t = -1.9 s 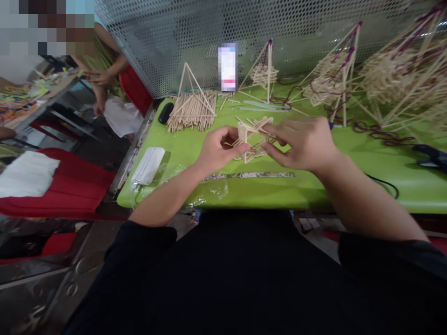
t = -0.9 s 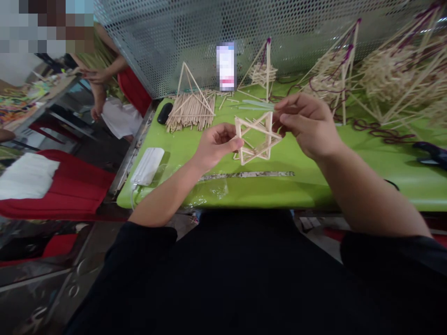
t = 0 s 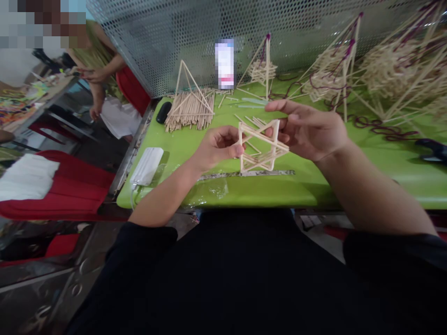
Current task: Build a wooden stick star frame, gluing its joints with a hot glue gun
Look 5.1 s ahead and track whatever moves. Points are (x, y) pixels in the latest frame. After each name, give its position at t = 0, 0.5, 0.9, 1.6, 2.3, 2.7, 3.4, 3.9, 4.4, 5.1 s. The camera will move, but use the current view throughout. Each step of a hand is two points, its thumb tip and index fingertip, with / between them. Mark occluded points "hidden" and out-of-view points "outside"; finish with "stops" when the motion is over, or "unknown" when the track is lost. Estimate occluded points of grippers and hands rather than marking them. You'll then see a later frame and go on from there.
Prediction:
layered wooden stick star frame: (261, 147) (262, 149) (262, 150) (256, 148) (254, 150) (251, 143) (246, 150) (246, 149) (245, 141) (244, 132)
left hand: (246, 152)/(244, 143) (247, 155)/(242, 145) (247, 158)/(246, 144) (242, 149)/(245, 134) (241, 150)/(244, 139) (236, 146)/(234, 133) (240, 146)/(236, 146) (237, 147)/(232, 145) (212, 131)/(216, 131) (241, 137)/(240, 138)
right hand: (286, 119)/(269, 110) (292, 117)/(266, 113) (297, 125)/(268, 112) (278, 143)/(264, 122) (287, 136)/(263, 126) (275, 140)/(264, 124) (270, 138)/(257, 130) (270, 135)/(258, 128) (268, 132)/(260, 125) unknown

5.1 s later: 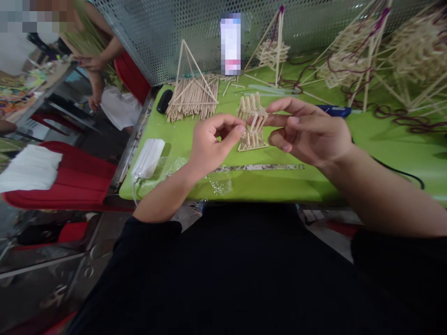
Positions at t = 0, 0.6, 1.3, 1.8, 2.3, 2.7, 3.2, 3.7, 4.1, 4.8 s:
layered wooden stick star frame: (252, 121) (249, 120) (246, 128) (248, 124) (258, 124) (255, 124) (256, 123) (251, 129) (248, 146) (259, 144)
left hand: (249, 127)/(247, 129) (245, 126)/(240, 132) (241, 123)/(235, 132) (214, 98)/(212, 120) (236, 109)/(231, 117) (239, 117)/(234, 117) (235, 109)/(229, 109) (227, 110)/(221, 116) (232, 122)/(231, 128) (228, 128)/(233, 128)

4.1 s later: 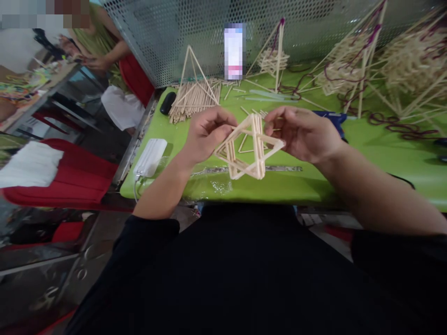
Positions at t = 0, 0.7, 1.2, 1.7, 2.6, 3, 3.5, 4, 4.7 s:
layered wooden stick star frame: (249, 147) (260, 145) (259, 147) (258, 149) (262, 129) (261, 126) (258, 124) (250, 134) (253, 127)
left hand: (234, 123)/(233, 129) (231, 128)/(235, 129) (232, 137)/(238, 129) (233, 141)/(240, 130) (241, 133)/(241, 119) (237, 116)/(240, 120) (237, 114)/(234, 121) (239, 119)/(236, 118) (237, 118)/(232, 116)
right hand: (287, 110)/(270, 120) (285, 139)/(283, 123) (284, 138)/(285, 126) (285, 144)/(283, 133) (288, 121)/(293, 109) (274, 117)/(276, 109) (273, 117)/(275, 111) (264, 141)/(276, 118) (276, 112)/(276, 112)

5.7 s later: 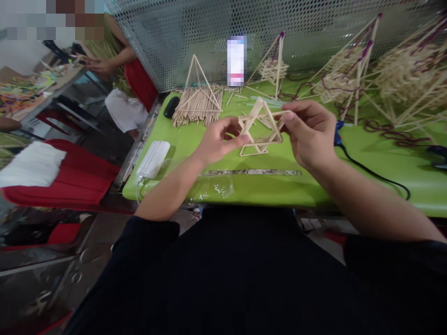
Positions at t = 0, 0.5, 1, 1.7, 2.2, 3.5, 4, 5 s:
layered wooden stick star frame: (261, 124) (255, 131) (258, 131) (259, 135) (256, 140) (257, 137) stops
left hand: (249, 140)/(247, 131) (249, 139)/(245, 134) (253, 144)/(248, 131) (257, 153)/(249, 134) (263, 154)/(250, 144) (257, 146)/(247, 140) (264, 153)/(250, 144) (256, 141)/(249, 139)
right hand: (284, 114)/(284, 113) (274, 122)/(277, 113) (260, 146)/(272, 112) (261, 152)/(268, 125) (259, 147)/(267, 137) (266, 140)/(277, 135) (262, 141)/(260, 138) unknown

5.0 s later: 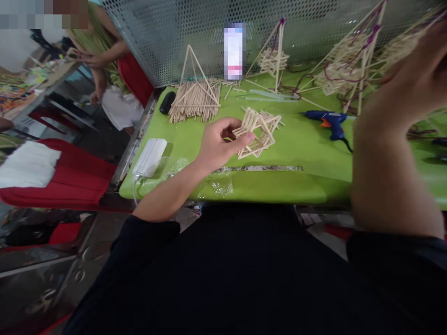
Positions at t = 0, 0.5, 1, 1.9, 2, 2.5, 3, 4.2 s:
layered wooden stick star frame: (256, 131) (243, 119) (245, 120) (259, 134) (262, 128) (258, 127) (258, 128) (264, 126)
left hand: (255, 136)/(248, 134) (247, 128)/(238, 123) (248, 128)/(239, 121) (249, 127)/(251, 129) (244, 121)/(248, 120) (255, 142)/(251, 127) (236, 129)/(231, 127) (225, 114)/(222, 133)

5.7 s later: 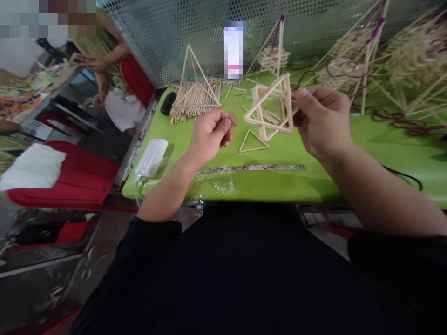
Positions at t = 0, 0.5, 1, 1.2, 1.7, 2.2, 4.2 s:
layered wooden stick star frame: (271, 108) (273, 106) (274, 108) (273, 106) (254, 104) (231, 115) (232, 118)
left hand: (236, 115)/(234, 127) (225, 114)/(224, 97) (225, 117)/(222, 112) (222, 114)/(223, 104) (216, 112)/(218, 118) (227, 130)/(229, 130) (240, 164)/(243, 152)
right hand: (295, 92)/(294, 104) (297, 90)/(297, 101) (299, 87)/(297, 102) (295, 90)/(295, 102) (268, 95)/(274, 104) (237, 109)/(242, 114) unknown

